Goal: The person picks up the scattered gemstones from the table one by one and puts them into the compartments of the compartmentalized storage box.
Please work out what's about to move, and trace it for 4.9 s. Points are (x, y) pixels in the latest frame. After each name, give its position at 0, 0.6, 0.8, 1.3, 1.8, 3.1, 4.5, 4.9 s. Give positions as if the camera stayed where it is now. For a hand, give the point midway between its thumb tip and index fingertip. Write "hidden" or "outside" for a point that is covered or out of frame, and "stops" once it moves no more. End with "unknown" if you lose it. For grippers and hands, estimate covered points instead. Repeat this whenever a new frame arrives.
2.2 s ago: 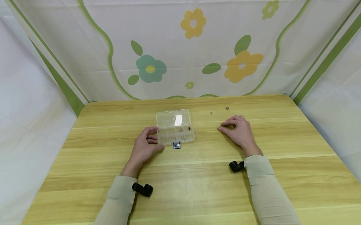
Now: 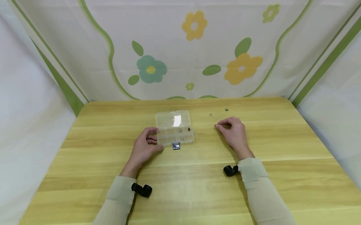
small clear gemstone: (215, 126) (203, 127) (200, 127) (195, 129) (189, 130) (173, 139) (172, 140) (171, 140)
right hand: (217, 126) (205, 126) (202, 127) (197, 128) (191, 131) (175, 140) stops

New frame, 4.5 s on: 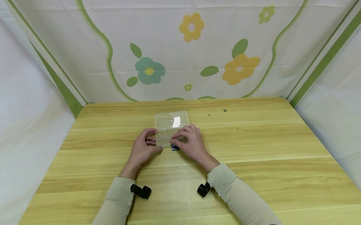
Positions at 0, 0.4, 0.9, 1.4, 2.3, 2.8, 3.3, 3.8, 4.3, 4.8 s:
right hand: (171, 141) (171, 141) (177, 136) (189, 130) (214, 124) (222, 122) (232, 121) (235, 122) (234, 124) (234, 127)

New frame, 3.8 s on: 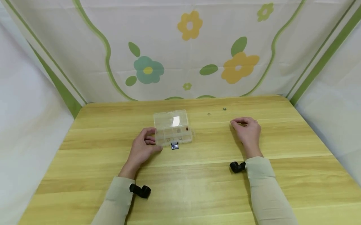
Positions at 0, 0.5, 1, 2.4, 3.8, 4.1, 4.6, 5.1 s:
tiny pale yellow gemstone: hidden hidden hidden (234, 129) (231, 121) (226, 121) (220, 121) (211, 123)
right hand: (234, 121) (233, 123) (233, 126) (238, 128) (235, 121) (230, 120) (223, 121) (214, 123)

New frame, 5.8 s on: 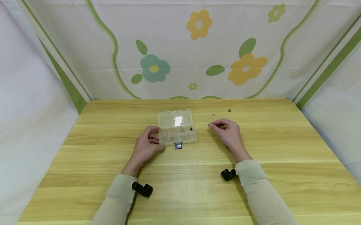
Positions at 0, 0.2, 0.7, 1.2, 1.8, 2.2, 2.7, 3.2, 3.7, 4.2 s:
tiny pale yellow gemstone: (209, 125) (206, 124) (200, 124) (193, 125) (187, 126) (182, 127) (175, 130) stops
right hand: (211, 125) (208, 124) (202, 124) (194, 125) (188, 126) (183, 127) (176, 130) stops

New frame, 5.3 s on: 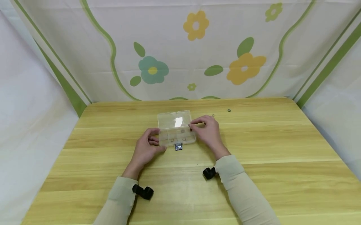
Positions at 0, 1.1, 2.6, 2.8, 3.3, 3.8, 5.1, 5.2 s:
small pale round gemstone: (213, 115) hidden (211, 117) (211, 118) (211, 117) (209, 117) (199, 116) (198, 117)
right hand: (190, 124) (206, 120) (213, 116) (213, 117) (213, 117) (212, 115) (200, 116) (199, 116)

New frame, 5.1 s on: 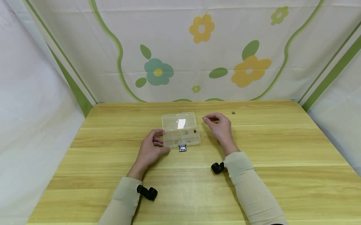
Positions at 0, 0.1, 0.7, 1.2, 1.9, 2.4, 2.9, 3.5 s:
small pale round gemstone: (203, 118) (202, 118) (197, 120) (193, 122) (188, 123) (182, 126) (176, 129) (171, 132)
right hand: (205, 118) (204, 118) (198, 120) (195, 121) (189, 123) (183, 126) (177, 128) (171, 131)

